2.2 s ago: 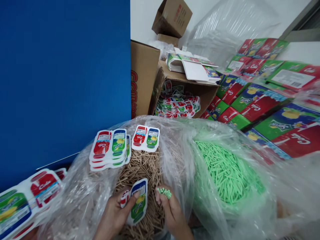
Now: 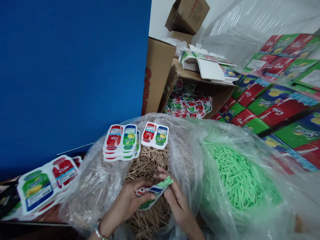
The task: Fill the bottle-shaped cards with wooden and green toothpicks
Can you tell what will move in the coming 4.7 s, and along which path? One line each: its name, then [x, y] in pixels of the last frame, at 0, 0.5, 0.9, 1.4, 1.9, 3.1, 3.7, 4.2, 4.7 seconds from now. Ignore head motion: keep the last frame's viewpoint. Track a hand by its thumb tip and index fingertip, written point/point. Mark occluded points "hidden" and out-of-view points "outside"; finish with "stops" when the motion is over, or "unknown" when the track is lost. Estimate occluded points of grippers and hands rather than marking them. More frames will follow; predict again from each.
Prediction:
bottle-shaped red and green card: [151, 195] [147, 194] [133, 167] [121, 136] stops
bottle-shaped red and green card: [155, 135] [155, 135] [155, 135] [155, 135] [155, 134] [121, 202] [106, 200] [103, 206] outside
left hand: [153, 194]/[155, 190] [151, 194]/[150, 195] [131, 160]/[130, 155] [116, 129]/[113, 121] [152, 126]/[148, 124] [114, 194]/[114, 199] [99, 199]/[98, 203] [91, 203]/[92, 202] outside
right hand: [166, 187]/[160, 173] [157, 194]/[152, 195] [140, 164]/[137, 161] [129, 133]/[134, 127] [167, 139]/[167, 140] [156, 199]/[148, 195] [149, 210]/[144, 195] [155, 204]/[147, 199] [154, 192]/[148, 189]

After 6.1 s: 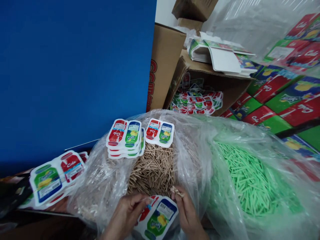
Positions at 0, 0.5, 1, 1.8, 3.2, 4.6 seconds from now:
bottle-shaped red and green card: [155, 216] [156, 219] [150, 230] [147, 217] [146, 220] [152, 217]
bunch of wooden toothpicks: [177, 192] [185, 189] [164, 189] [163, 209] [169, 211] hidden
left hand: [150, 198]/[150, 209] [155, 209]/[153, 212] [156, 215]/[153, 219] [149, 210]/[152, 216] [149, 203]/[155, 220] [138, 205]/[148, 193]
right hand: [178, 196]/[171, 189] [181, 192]/[174, 191] [162, 189]/[154, 191] [154, 212]/[146, 209] [162, 213]/[159, 213] [171, 212]/[165, 206]

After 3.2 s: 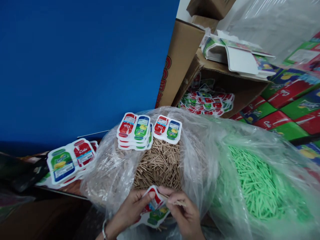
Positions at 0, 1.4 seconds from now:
left hand: [156, 192]/[160, 209] [147, 192]/[155, 184]
right hand: [169, 202]/[166, 203] [178, 202]/[172, 196]

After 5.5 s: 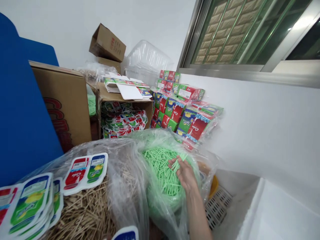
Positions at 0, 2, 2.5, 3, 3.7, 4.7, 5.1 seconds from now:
bunch of green toothpicks: [175, 164] hidden hidden [124, 233] outside [125, 237] [121, 224]
right hand: [178, 157]/[177, 158] [182, 170]/[182, 172] [174, 171]/[171, 173] [119, 237]/outside outside outside [117, 227]/[109, 238]

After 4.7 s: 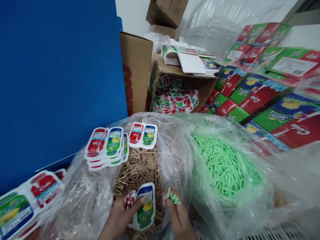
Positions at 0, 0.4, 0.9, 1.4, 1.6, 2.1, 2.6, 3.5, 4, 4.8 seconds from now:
bottle-shaped red and green card: [140, 207] [142, 198] [148, 202] [148, 204] [147, 208] [142, 206] [137, 209] [113, 188] [95, 144] [100, 145]
bunch of green toothpicks: [174, 197] [171, 186] [165, 184] [164, 186] [167, 193] [160, 196] hidden hidden hidden hidden
left hand: [145, 196]/[141, 205] [143, 200]/[137, 210] [141, 200]/[145, 209] [148, 207]/[149, 211] [148, 209]/[147, 214] [147, 205]/[147, 205] [145, 210]/[145, 208] [105, 189]/[110, 185] [91, 140]/[88, 133] [139, 124]/[137, 121]
right hand: [169, 200]/[162, 201] [168, 186]/[161, 190] [161, 184]/[153, 185] [159, 186]/[150, 187] [161, 193]/[152, 193] [155, 204]/[148, 191] [154, 209]/[146, 203] [127, 180]/[125, 178] [109, 138]/[111, 128] [155, 134]/[155, 131]

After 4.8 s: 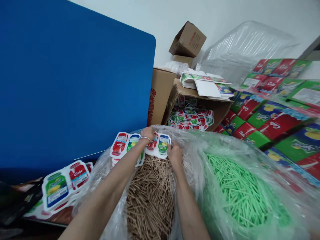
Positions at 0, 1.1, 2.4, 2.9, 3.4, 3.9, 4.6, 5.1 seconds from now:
bottle-shaped red and green card: [158, 144] [114, 198] [155, 226] [158, 220] outside outside [138, 207] [146, 202]
bunch of wooden toothpicks: hidden hidden hidden hidden [155, 196] [156, 195] [169, 203] [172, 203]
left hand: [156, 134]/[154, 131] [110, 194]/[107, 196] [146, 208]/[147, 214] [149, 203]/[153, 207] [155, 228]/[156, 239] [157, 230]/outside [137, 193]/[136, 204] [144, 189]/[143, 199]
right hand: [170, 145]/[169, 142] [157, 219]/[152, 205] [153, 199]/[153, 207] [152, 194]/[150, 199] [154, 196]/[152, 194] [154, 198]/[150, 198] [169, 206]/[163, 201] [172, 205]/[165, 201]

